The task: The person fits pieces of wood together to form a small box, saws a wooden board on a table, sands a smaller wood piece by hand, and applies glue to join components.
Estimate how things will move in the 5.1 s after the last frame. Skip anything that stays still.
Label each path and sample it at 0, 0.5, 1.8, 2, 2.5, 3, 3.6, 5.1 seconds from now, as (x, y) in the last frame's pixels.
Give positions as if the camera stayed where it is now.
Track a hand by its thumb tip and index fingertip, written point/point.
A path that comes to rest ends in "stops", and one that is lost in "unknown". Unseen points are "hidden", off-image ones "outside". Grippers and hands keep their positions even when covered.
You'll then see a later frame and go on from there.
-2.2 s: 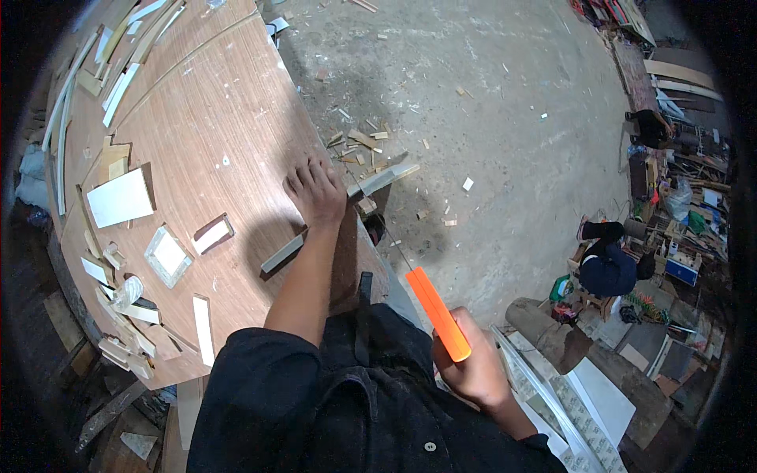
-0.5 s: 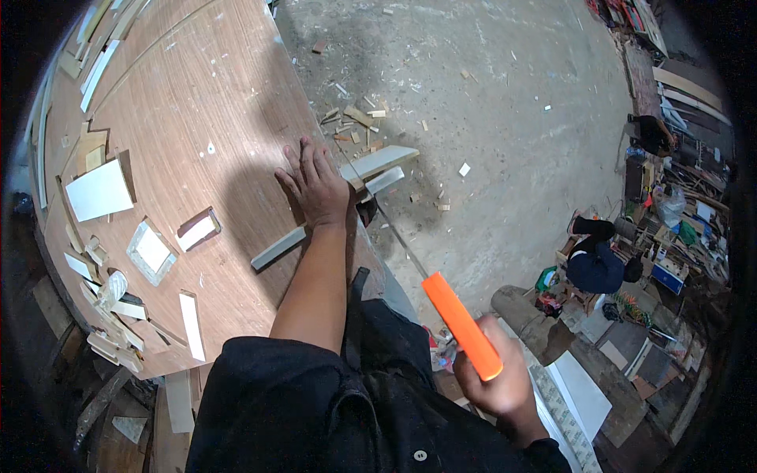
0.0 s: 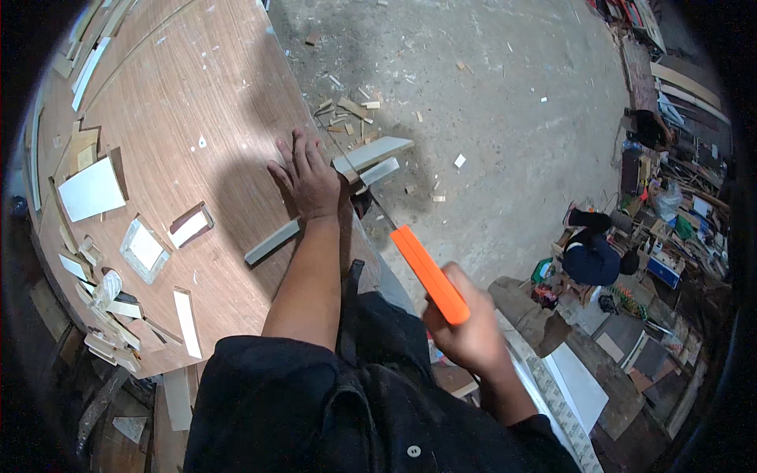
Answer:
hand saw with orange handle: (400, 235) (420, 243) (414, 253) (418, 263) (412, 270) (407, 265) (418, 279) (422, 258)
left hand: (320, 151)/(309, 143) (326, 146)/(316, 138) (322, 144)/(316, 132) (319, 150)/(310, 131) (322, 149)/(311, 128) (319, 151)/(309, 133) (321, 154)/(313, 136) (324, 148)/(315, 139)
right hand: (433, 317)/(439, 297) (442, 322)/(454, 297) (432, 319)/(438, 308) (431, 318)/(433, 313) (417, 310)/(418, 308) (420, 316)/(424, 308) (434, 343)/(441, 328) (451, 358)/(456, 318)

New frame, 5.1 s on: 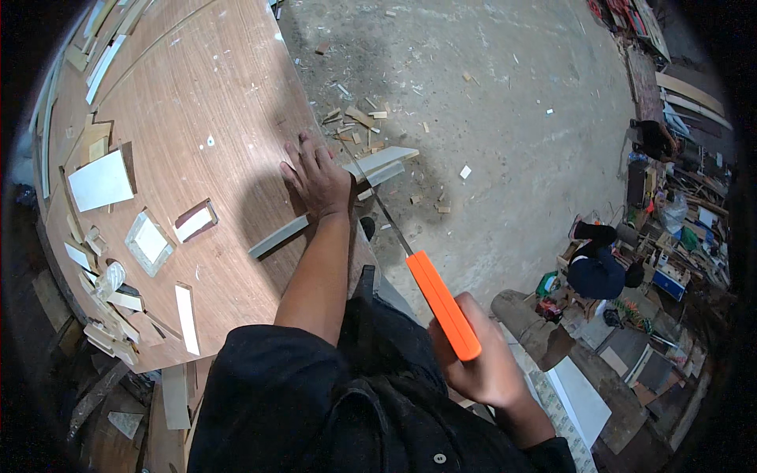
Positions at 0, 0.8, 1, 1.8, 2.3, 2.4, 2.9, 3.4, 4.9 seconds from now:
hand saw with orange handle: (414, 258) (420, 255) (428, 280) (418, 277) (463, 250) (471, 249) (457, 281) (469, 296) (390, 298)
long narrow wooden strip: (303, 221) (307, 221) (303, 220) (298, 226) (302, 224) (300, 222) (280, 224) (262, 226) (264, 235)
left hand: (325, 154)/(317, 145) (325, 154)/(313, 135) (323, 153)/(313, 138) (320, 158)/(319, 155) (324, 160)/(323, 155) (323, 159)/(323, 153) (311, 163)/(299, 141) (297, 177)/(297, 161) (385, 332)/(383, 331)
right hand: (443, 361)/(448, 319) (442, 341)/(450, 328) (453, 374)/(458, 332) (448, 351)/(459, 334) (473, 307)/(481, 305) (478, 312)/(487, 311) (461, 338)/(468, 338) (465, 352)/(469, 354) (409, 306)/(408, 296)

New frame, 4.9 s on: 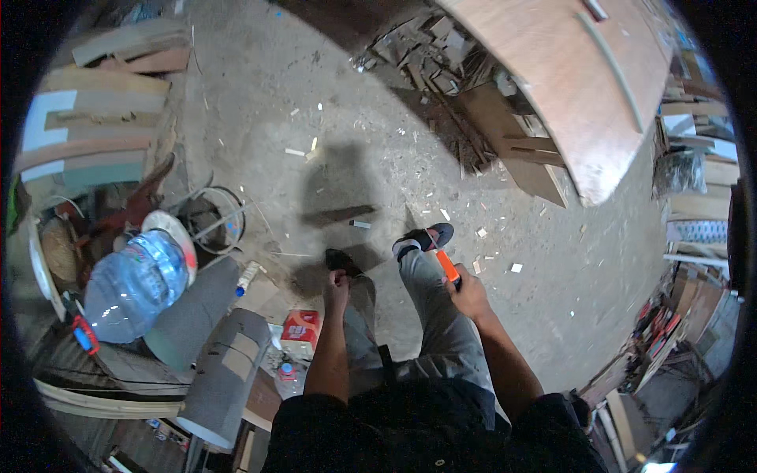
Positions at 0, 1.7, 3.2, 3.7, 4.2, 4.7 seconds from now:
hand saw with orange handle: (438, 251) (530, 342) (650, 47) (632, 37) (624, 35) (641, 27)
small white-faced wood piece: (361, 223) (340, 278) outside outside outside outside
sanding block with reddish sandpaper: (595, 8) (595, 8) (595, 8) (595, 8) (595, 8) outside
left hand: (343, 277)/(341, 272) (337, 269)/(342, 268) outside outside outside unknown
right hand: (445, 280)/(454, 272) (534, 367)/(542, 354) (660, 101)/(650, 99) (638, 81)/(625, 92) (619, 82)/(631, 106) (573, 16)/outside

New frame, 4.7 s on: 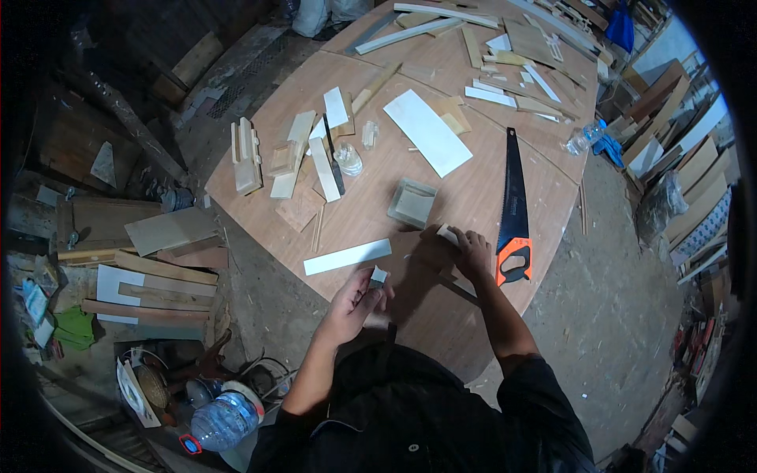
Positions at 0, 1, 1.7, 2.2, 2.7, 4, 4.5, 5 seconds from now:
small white-faced wood piece: (377, 279) (393, 338) (350, 367) (333, 378) (340, 354) (359, 386) (371, 374) (364, 383)
sanding block with reddish sandpaper: (452, 236) (423, 317) (356, 385) (372, 388) (338, 374) (374, 390) (408, 386) (376, 381)
left hand: (378, 292)/(383, 270) (385, 352)/(385, 331) (346, 382)/(375, 349) (326, 397)/(337, 352) (342, 358)/(356, 330) (346, 345)/(379, 356) (355, 351)/(387, 358) (353, 357)/(369, 333)
right hand: (453, 250)/(454, 228) (419, 339)/(411, 309) (367, 403)/(341, 381) (395, 395)/(380, 350) (354, 383)/(327, 361) (390, 400)/(373, 385) (411, 399)/(395, 382) (388, 392)/(369, 381)

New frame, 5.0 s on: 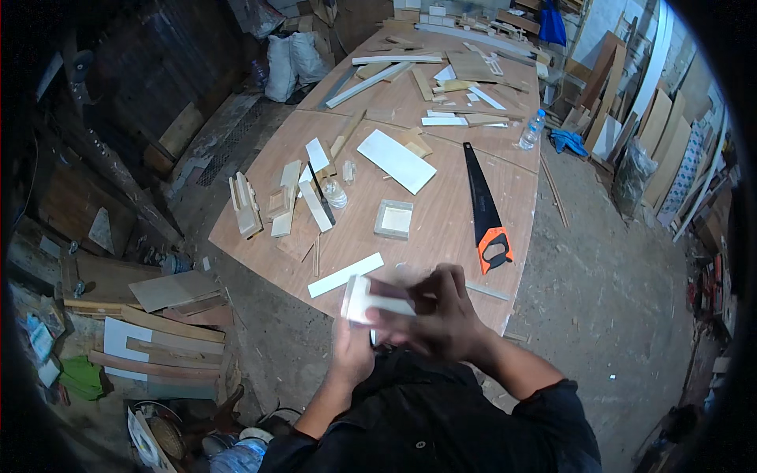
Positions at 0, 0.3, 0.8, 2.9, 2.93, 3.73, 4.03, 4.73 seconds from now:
small white-faced wood piece: (373, 336) (380, 329) (349, 279) (388, 314) (388, 316) (369, 270) (378, 248) (406, 233)
sanding block with reddish sandpaper: (378, 303) (378, 291) (425, 257) (373, 262) (375, 269) (430, 285) (418, 296) (421, 298)
left hand: (358, 304)/(370, 293) (365, 305)/(375, 281) (344, 279)/(345, 264) (406, 316)/(403, 309) (400, 314)/(400, 309) (362, 265)/(369, 257) (376, 244)/(379, 244) (396, 222)/(399, 230)
right hand: (394, 332)/(374, 309) (397, 321)/(372, 307) (444, 281)/(429, 249) (399, 302)/(376, 262) (401, 305)/(379, 266) (433, 298)/(432, 277) (422, 307)/(419, 284) (408, 232)/(410, 228)

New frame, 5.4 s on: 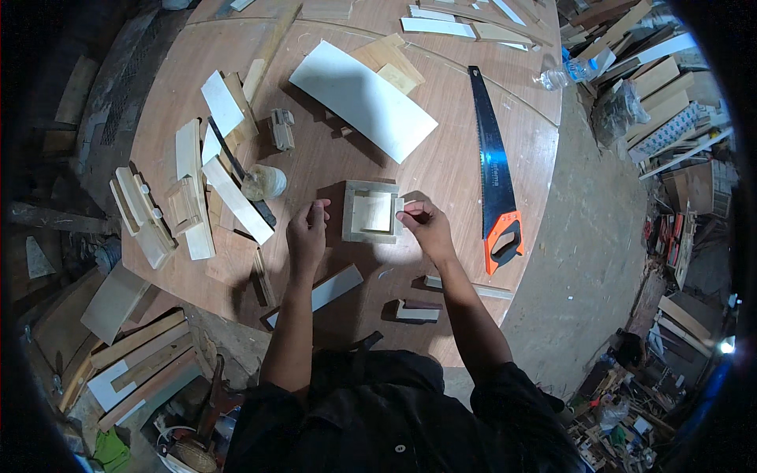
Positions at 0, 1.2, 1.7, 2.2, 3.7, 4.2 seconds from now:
right hand: (398, 215)/(405, 211) (391, 211)/(400, 207) (399, 213)/(401, 209) (396, 212)/(407, 208) (391, 205)/(407, 201) (416, 202)/(417, 202)

